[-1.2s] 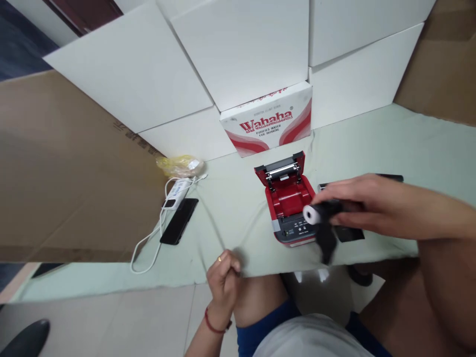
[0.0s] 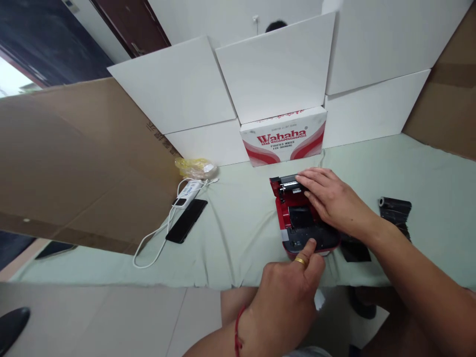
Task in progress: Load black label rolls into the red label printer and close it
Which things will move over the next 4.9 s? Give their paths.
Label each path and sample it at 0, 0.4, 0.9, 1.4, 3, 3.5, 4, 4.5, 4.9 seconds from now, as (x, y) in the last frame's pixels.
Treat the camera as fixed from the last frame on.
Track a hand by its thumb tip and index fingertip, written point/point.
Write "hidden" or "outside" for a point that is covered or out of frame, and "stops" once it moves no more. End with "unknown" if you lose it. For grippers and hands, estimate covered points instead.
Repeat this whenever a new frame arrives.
hinged lid of red and black label printer: (293, 184) (295, 187) (300, 206) (294, 182) stops
black label roll with long glossy tail: (355, 249) (355, 249) (355, 249) (355, 249) (355, 249) (342, 210) (337, 217) (299, 215) (297, 214)
black label roll with short tail: (300, 215) (300, 215) hidden hidden (377, 206) (370, 205) stops
left hand: (293, 288)/(319, 271) (300, 289)/(322, 274) (305, 290)/(325, 279) (257, 261)/(271, 273) (229, 255)/(229, 271) (226, 263)/(235, 263) (227, 270)/(235, 272) stops
right hand: (310, 191)/(292, 178) (307, 186)/(293, 183) (319, 227)/(311, 233) (333, 257)/(308, 246) (383, 205)/(371, 202) (343, 203)/(337, 201) (332, 221)/(321, 214) (303, 207)/(297, 209) (307, 239)/(297, 236)

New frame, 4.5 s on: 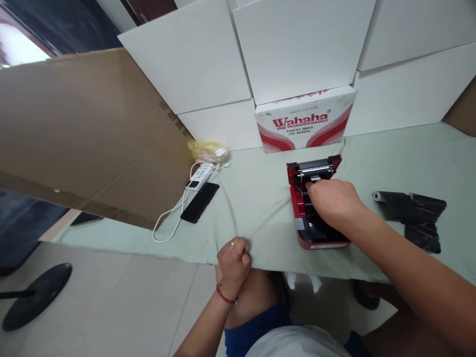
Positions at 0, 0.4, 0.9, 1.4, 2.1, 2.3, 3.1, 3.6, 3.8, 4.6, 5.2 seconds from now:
hinged lid of red and black label printer: (314, 170) (314, 170) (314, 170) (314, 170) (316, 170) (317, 170) (319, 197) (315, 170) stops
black label roll with long glossy tail: (314, 205) (314, 203) (316, 205) (316, 205) (316, 205) (316, 205) (316, 205) (316, 205) (316, 205) (316, 205) (362, 206)
left hand: (238, 254)/(246, 255) (239, 255)/(246, 256) (243, 247)/(252, 251) (281, 185)/(280, 168) (297, 169)/(301, 163) (301, 162)/(306, 164) (297, 224)/(310, 222) (284, 228)/(295, 233) (287, 226)/(295, 233) (285, 254)/(294, 263) (291, 252)/(301, 259)
right hand: (320, 197)/(312, 199) (326, 230)/(315, 226) (328, 258)/(314, 243) (321, 259)/(314, 235) (322, 257)/(317, 237) (324, 257)/(317, 237) (329, 253)/(315, 237) (330, 253)/(316, 237) (329, 253)/(314, 237) (326, 202)/(321, 198) (381, 196)/(368, 188)

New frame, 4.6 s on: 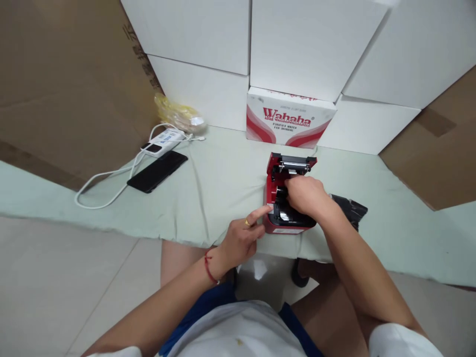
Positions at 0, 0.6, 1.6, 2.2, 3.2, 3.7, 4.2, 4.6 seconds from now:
hinged lid of red and black label printer: (292, 165) (292, 165) (292, 165) (292, 165) (290, 184) (292, 164) stops
black label roll with long glossy tail: (285, 195) (317, 203) (316, 208) stops
black label roll with short tail: (341, 204) (341, 204) (337, 217) (287, 193) hidden hidden hidden (286, 198)
left hand: (249, 234)/(256, 242) (254, 234)/(262, 240) (258, 237)/(266, 242) (274, 242)/(284, 237) (292, 250)/(293, 245) (247, 227)/(256, 235) (255, 217)/(259, 225) (242, 223)/(250, 222)
right hand: (294, 194)/(290, 191) (332, 197)/(325, 190) (342, 223)/(329, 212) (295, 192)/(288, 188) (312, 209)/(286, 196) (306, 243)/(287, 223) (303, 243)/(288, 225) (302, 195)/(294, 191)

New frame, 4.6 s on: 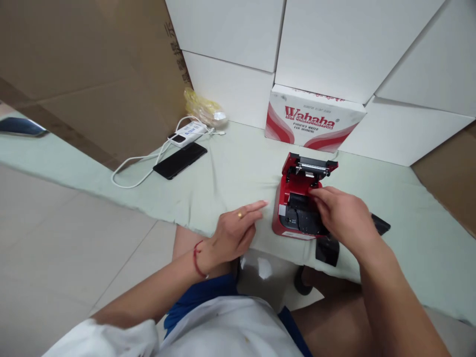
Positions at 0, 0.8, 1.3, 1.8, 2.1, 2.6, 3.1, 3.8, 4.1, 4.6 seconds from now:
hinged lid of red and black label printer: (310, 167) (310, 167) (310, 167) (310, 167) (310, 167) (310, 167) (310, 167) (305, 181) (304, 191) (309, 167)
black label roll with short tail: (300, 202) (299, 199) (372, 202) (360, 215) stops
black label roll with crinkled tail: (380, 225) (380, 225) (380, 225) (380, 222) (388, 237) (309, 199) (299, 197) (387, 223) stops
left hand: (252, 221)/(260, 222) (219, 206)/(223, 210) (215, 219)/(219, 225) (217, 220)/(220, 223) (218, 214)/(223, 213) (244, 224)/(247, 226) (272, 243)/(296, 244) (305, 249)/(317, 234) (299, 250)/(316, 235) (259, 218)/(267, 233)
right hand: (318, 201)/(309, 196) (305, 198)/(302, 198) (368, 205)/(361, 196) (384, 220)/(379, 215) (387, 232)/(380, 221) (313, 205)/(305, 199) (304, 193)/(295, 190) (319, 186)/(307, 176) (322, 216)/(300, 204) (319, 235)/(296, 218)

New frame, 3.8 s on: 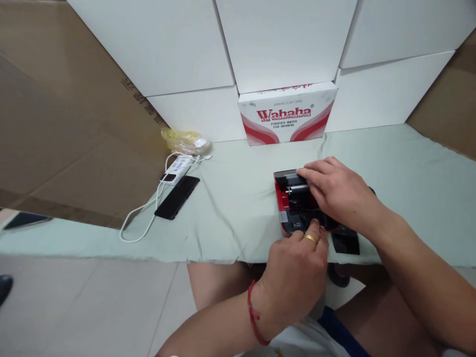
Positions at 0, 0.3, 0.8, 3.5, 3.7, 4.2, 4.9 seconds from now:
hinged lid of red and black label printer: (296, 178) (299, 189) (295, 164) (295, 164) (295, 164) (295, 164) (291, 167)
black label roll with short tail: (370, 192) (370, 192) (370, 192) (302, 202) (297, 199) (296, 194) (364, 190)
left hand: (317, 250)/(325, 229) (311, 253)/(324, 231) (260, 233)/(273, 245) (247, 241)/(255, 239) (271, 252)/(291, 244) (295, 251)/(317, 222) (313, 269)/(324, 243)
right hand: (310, 180)/(296, 173) (324, 209)/(300, 203) (327, 230)/(298, 221) (315, 205)/(308, 200) (306, 200)/(299, 198) (306, 192)/(298, 193) (295, 167)/(290, 154)

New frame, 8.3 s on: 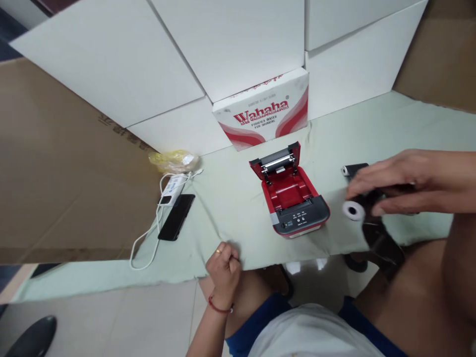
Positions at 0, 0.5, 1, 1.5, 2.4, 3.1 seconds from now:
hinged lid of red and black label printer: (276, 162) (276, 162) (266, 165) (276, 181) (282, 187) (282, 187)
black label roll with long glossy tail: hidden (285, 199) (275, 196) (275, 196) hidden (283, 197)
left hand: (227, 259)/(235, 263) (264, 259)/(287, 243) (276, 260)/(298, 238) (276, 262)/(294, 253) (248, 236)/(257, 248) (245, 243)/(253, 243)

